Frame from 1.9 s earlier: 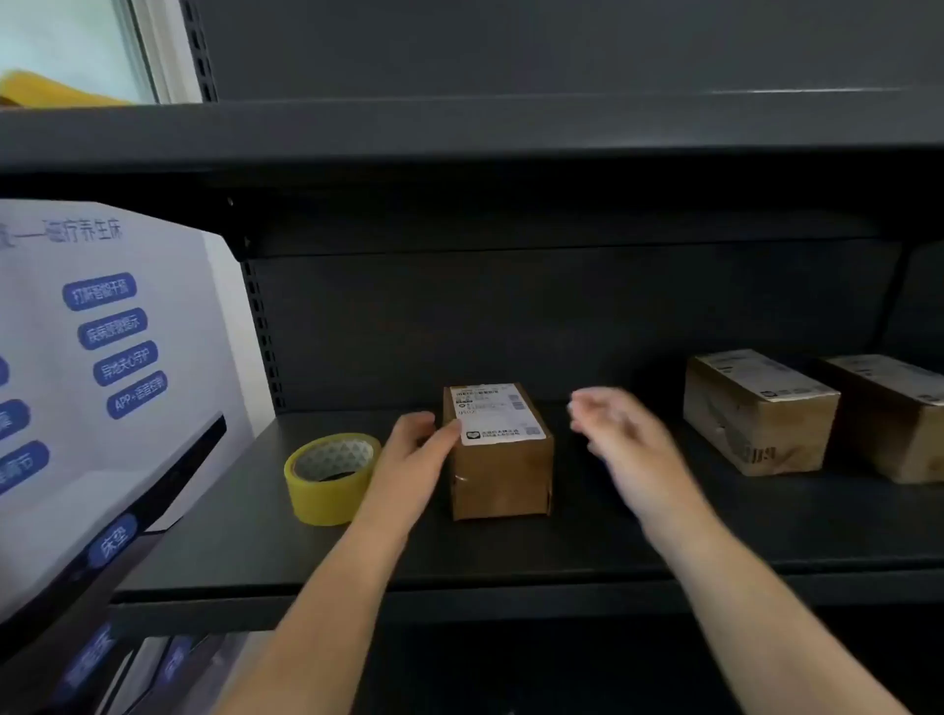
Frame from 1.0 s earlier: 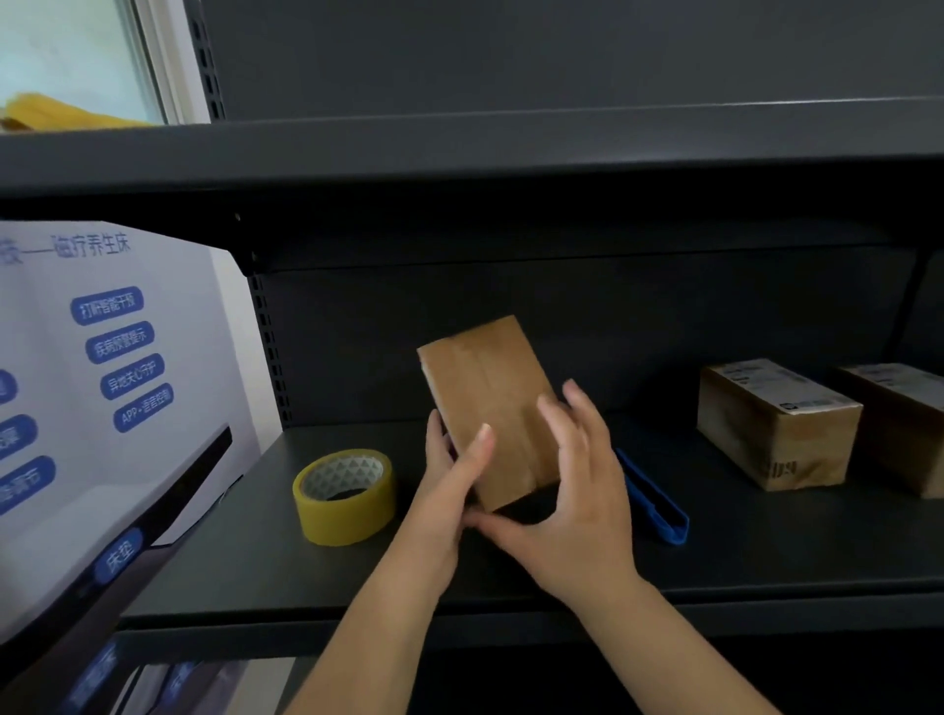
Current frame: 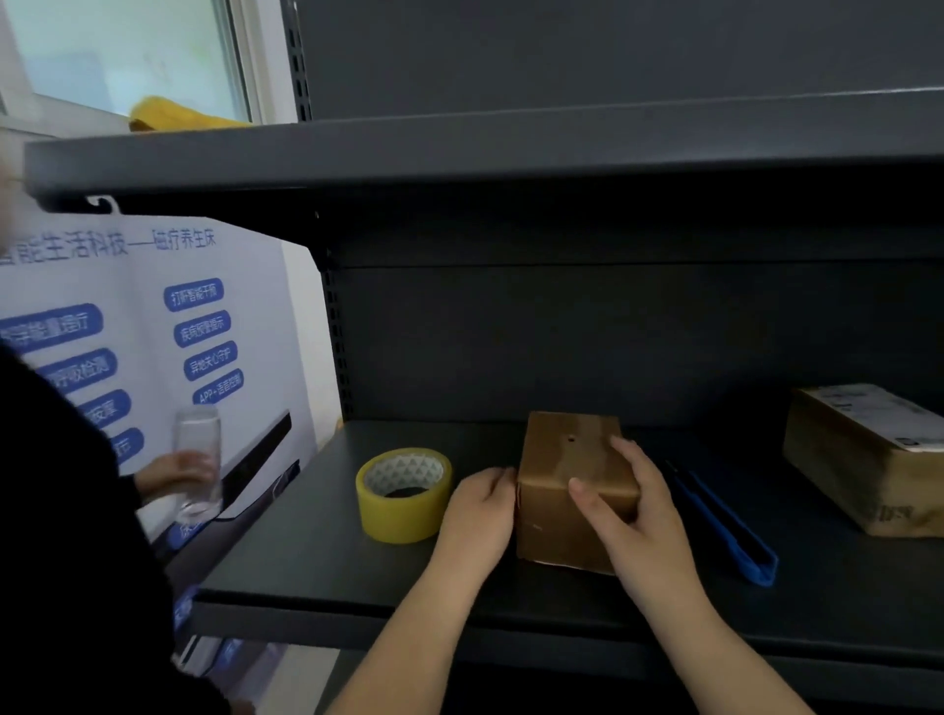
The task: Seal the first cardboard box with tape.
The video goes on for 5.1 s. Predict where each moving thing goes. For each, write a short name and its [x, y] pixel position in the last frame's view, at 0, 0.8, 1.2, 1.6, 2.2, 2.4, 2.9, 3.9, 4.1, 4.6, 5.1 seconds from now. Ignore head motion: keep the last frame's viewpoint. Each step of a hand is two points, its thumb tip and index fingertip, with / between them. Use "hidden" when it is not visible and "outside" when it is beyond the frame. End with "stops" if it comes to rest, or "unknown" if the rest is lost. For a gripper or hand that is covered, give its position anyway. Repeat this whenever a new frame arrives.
brown cardboard box with a small hole: [575, 489] [574, 490] [579, 491] [579, 491] [579, 491] [579, 491] [602, 512] [605, 498] stops
yellowish roll of packing tape: [404, 494] [402, 482] [454, 470] [493, 535] [532, 544] [540, 546] [468, 501] [465, 483] [470, 476] [480, 474] [440, 479]
left hand: [512, 467]/[537, 484] [460, 469]/[433, 480] [491, 434]/[481, 452] [518, 463]/[518, 498] [552, 527]/[566, 493] [563, 506]/[579, 496] [486, 474]/[487, 474] [503, 413]/[483, 442] [466, 428]/[484, 434] [495, 432]/[499, 435] [460, 440]/[445, 447]
right hand: [566, 479]/[607, 423] [578, 486]/[600, 429] [506, 509]/[518, 405] [476, 538]/[476, 472] [547, 437]/[535, 450] [547, 444]/[545, 452] [534, 422]/[524, 428] [591, 368]/[585, 389] [597, 372]/[597, 390] [608, 368]/[606, 380] [632, 373]/[631, 382]

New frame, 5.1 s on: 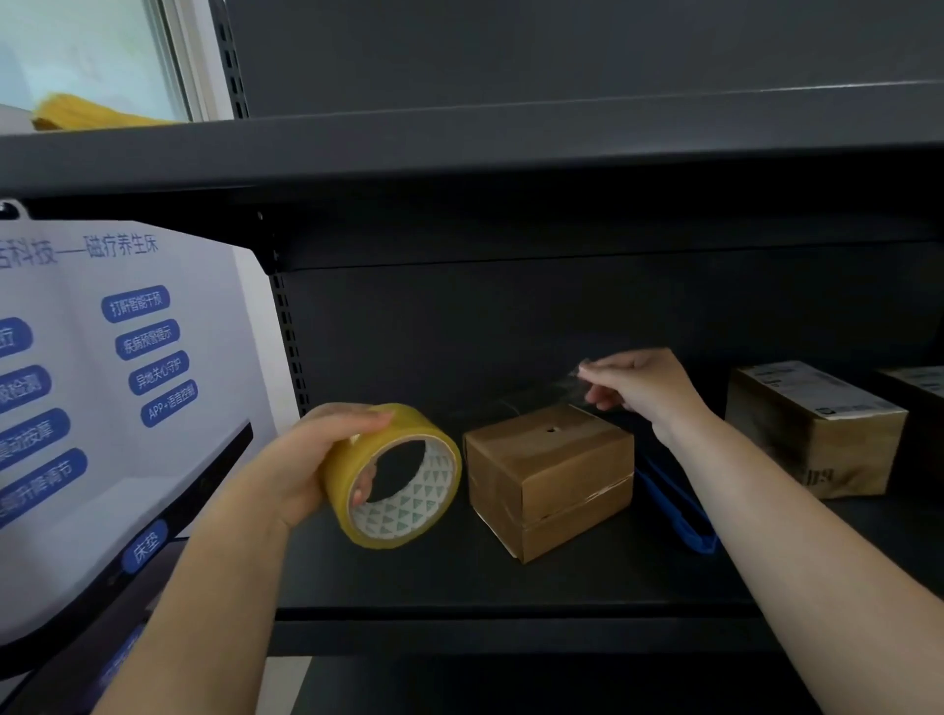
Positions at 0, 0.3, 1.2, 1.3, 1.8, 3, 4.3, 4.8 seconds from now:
brown cardboard box with a small hole: [549, 481] [549, 481] [545, 479] [545, 481] [541, 484] [498, 494] [553, 434] [544, 449]
yellowish roll of packing tape: [392, 476] [411, 487] [412, 508] [408, 506] [406, 511] [381, 526] [437, 471] [449, 513]
left hand: [406, 436]/[396, 445] [436, 427]/[431, 443] [427, 455]/[422, 463] [422, 454]/[420, 462] [420, 459]/[417, 461] [416, 489]/[406, 487] [451, 431]/[449, 444] [488, 455]/[475, 481]
right hand: [579, 362]/[579, 371] [584, 389]/[588, 392] [579, 414]/[589, 410] [576, 417]/[582, 414] [579, 404]/[601, 420] [460, 527]/[479, 419] [548, 385]/[554, 411] [595, 373]/[578, 357]

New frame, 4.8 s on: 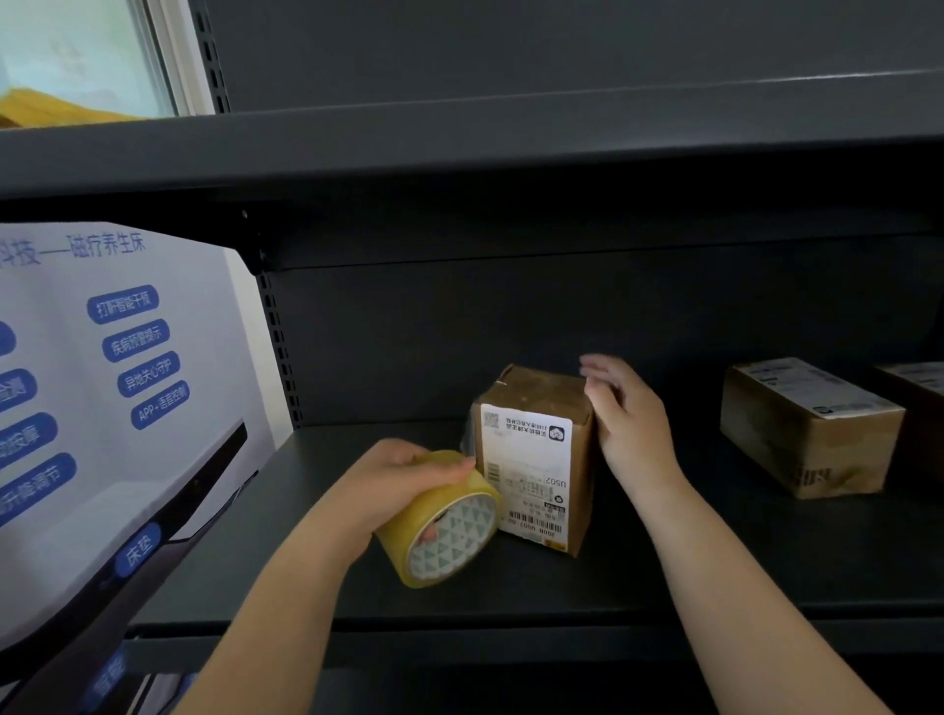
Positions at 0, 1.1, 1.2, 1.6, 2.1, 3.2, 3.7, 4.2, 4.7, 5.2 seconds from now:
brown cardboard box with a small hole: [534, 458] [518, 471] [515, 471] [515, 471] [514, 471] [553, 443] [573, 442] [582, 477] [567, 510] [558, 495]
yellowish roll of packing tape: [440, 520] [392, 479] [395, 512] [410, 559] [414, 559] [407, 492] [418, 515] [444, 555] [432, 570] [399, 533]
left hand: [479, 460]/[466, 487] [429, 385]/[418, 419] [422, 422]/[406, 450] [437, 475]/[436, 508] [438, 470]/[436, 508] [429, 452]/[413, 465] [444, 468]/[424, 482] [474, 511]/[459, 524] [463, 525]/[450, 542] [435, 498]/[411, 498]
right hand: [589, 374]/[571, 358] [499, 458]/[520, 368] [499, 450]/[522, 363] [498, 437]/[518, 369] [475, 401]/[518, 408] [547, 364]/[583, 403] [586, 356]/[603, 387] [622, 403]/[629, 425] [556, 415]/[547, 362] [486, 527]/[498, 424]

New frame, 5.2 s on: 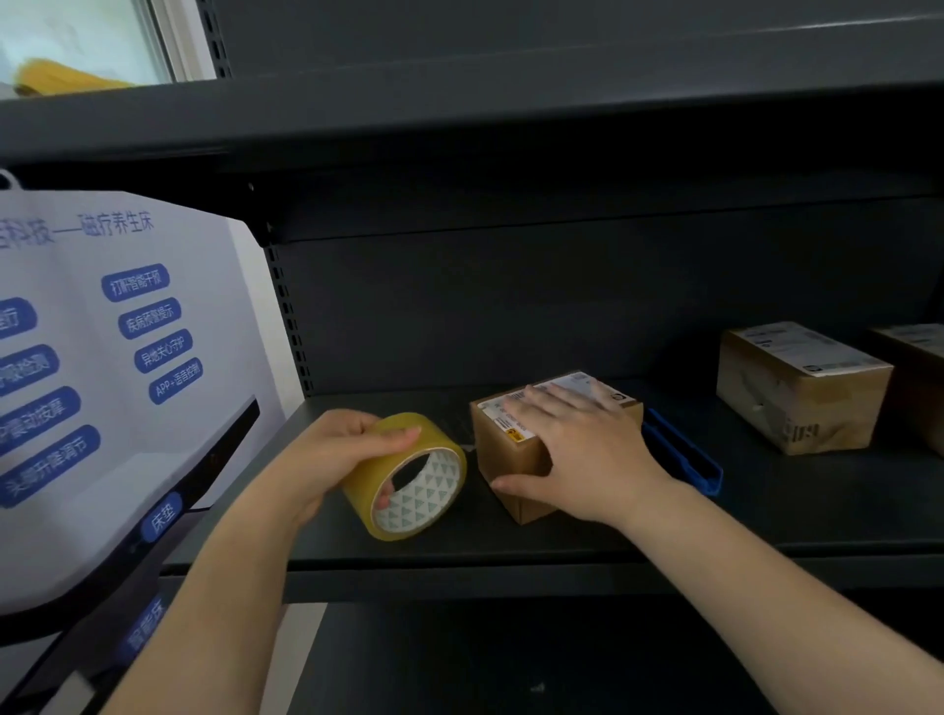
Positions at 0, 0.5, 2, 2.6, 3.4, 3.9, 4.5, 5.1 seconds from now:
brown cardboard box with a small hole: [553, 445] [552, 432] [563, 417] [560, 418] [566, 395] [568, 392] [511, 440] [507, 447]
yellowish roll of packing tape: [406, 476] [390, 478] [433, 502] [423, 469] [419, 472] [410, 488] [399, 493] [384, 511]
left hand: [437, 440]/[416, 450] [403, 452]/[401, 450] [475, 439]/[459, 467] [412, 440]/[424, 456] [434, 470]/[435, 458] [466, 470]/[449, 466] [448, 494]/[435, 480] [413, 493]/[409, 488]
right hand: [487, 476]/[498, 383] [488, 431]/[515, 363] [589, 342]/[545, 341] [543, 362]/[545, 328] [588, 321]/[579, 319] [607, 313]/[598, 336] [537, 327]/[530, 330] [454, 411]/[504, 362]

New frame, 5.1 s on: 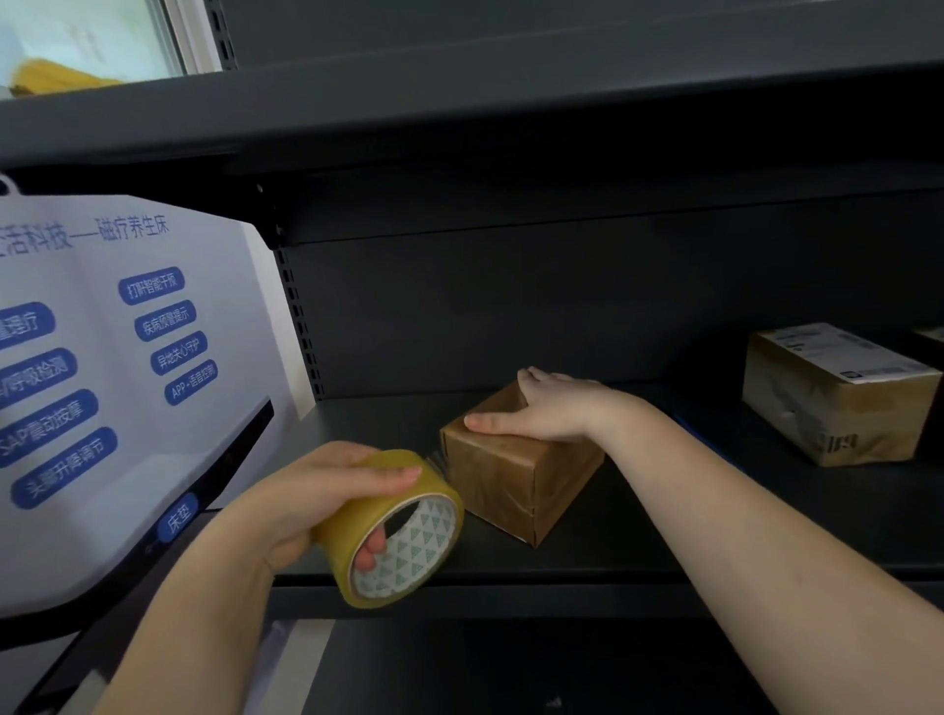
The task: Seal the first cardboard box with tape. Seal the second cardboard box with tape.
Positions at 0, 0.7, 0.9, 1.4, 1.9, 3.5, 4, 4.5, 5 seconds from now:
brown cardboard box with a small hole: [522, 461] [506, 424] [513, 420] [514, 412] [512, 412] [508, 414] [477, 421] [460, 428] [460, 428]
yellowish roll of packing tape: [391, 531] [417, 503] [428, 503] [445, 498] [448, 504] [447, 506] [401, 502] [360, 515] [406, 492]
blue utility knife: [703, 459] [703, 459] [703, 459] [685, 436] [668, 414] [752, 498] [752, 498] [872, 433] outside
left hand: [421, 516]/[418, 502] [449, 438]/[436, 414] [473, 446]/[481, 409] [482, 419]/[505, 398] [488, 439]/[511, 395] [488, 437]/[502, 384] [406, 433]/[414, 363] [355, 385]/[362, 365] [384, 412]/[382, 396]
right hand: [465, 420]/[517, 366] [460, 402]/[508, 392] [461, 416]/[502, 372] [645, 357]/[663, 352] [625, 408]/[635, 384] [468, 405]/[472, 363] [427, 420]/[441, 371] [573, 394]/[581, 340] [916, 373]/[913, 356]

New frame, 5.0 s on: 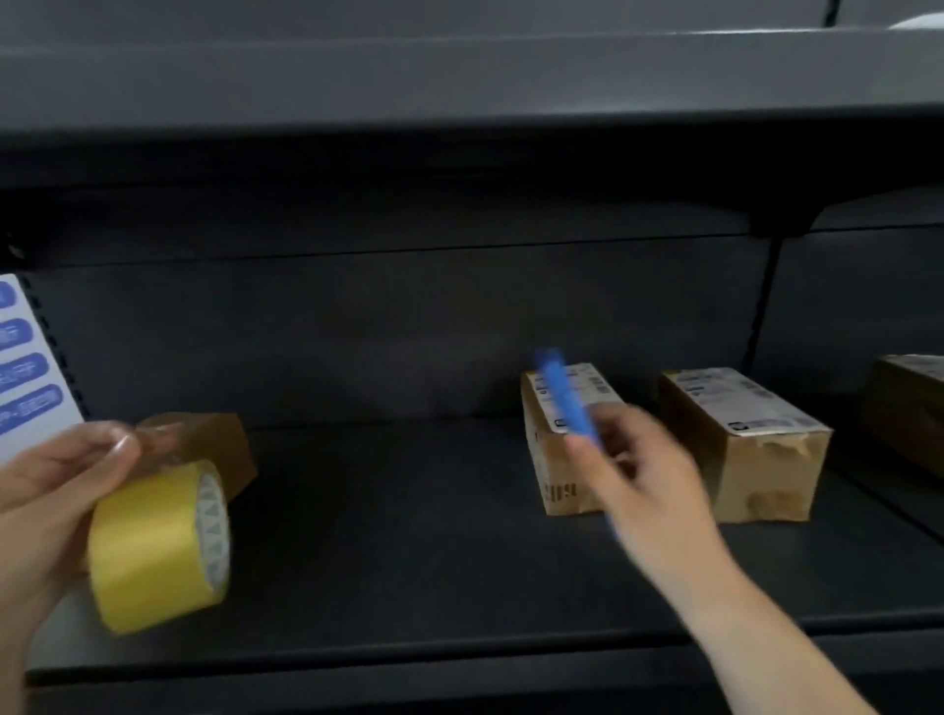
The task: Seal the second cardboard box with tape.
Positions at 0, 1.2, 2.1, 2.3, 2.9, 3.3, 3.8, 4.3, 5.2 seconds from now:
yellowish roll of packing tape: [161, 547] [369, 527] [356, 521] [356, 521] [362, 502] [407, 477] [467, 476] [471, 459] [342, 459]
blue utility knife: [572, 410] [714, 487] stops
worn cardboard box with black print: [572, 442] [566, 436] [539, 480] [539, 479] [536, 470] [550, 475] [550, 475] [550, 475] [505, 476]
left hand: [115, 460]/[129, 440] [419, 449]/[436, 429] [432, 475]/[451, 434] [413, 462]/[441, 429] [430, 511]/[403, 491] [422, 556]/[423, 523] [491, 567]/[487, 547] [522, 512]/[502, 498] [395, 441]/[366, 451]
right hand: [555, 431]/[563, 413] [509, 428]/[566, 371] [555, 449]/[563, 379] [552, 445]/[543, 393] [488, 420]/[484, 376] [431, 427]/[399, 391] [525, 437]/[502, 406] [501, 364]/[498, 393] [430, 369]/[434, 349]

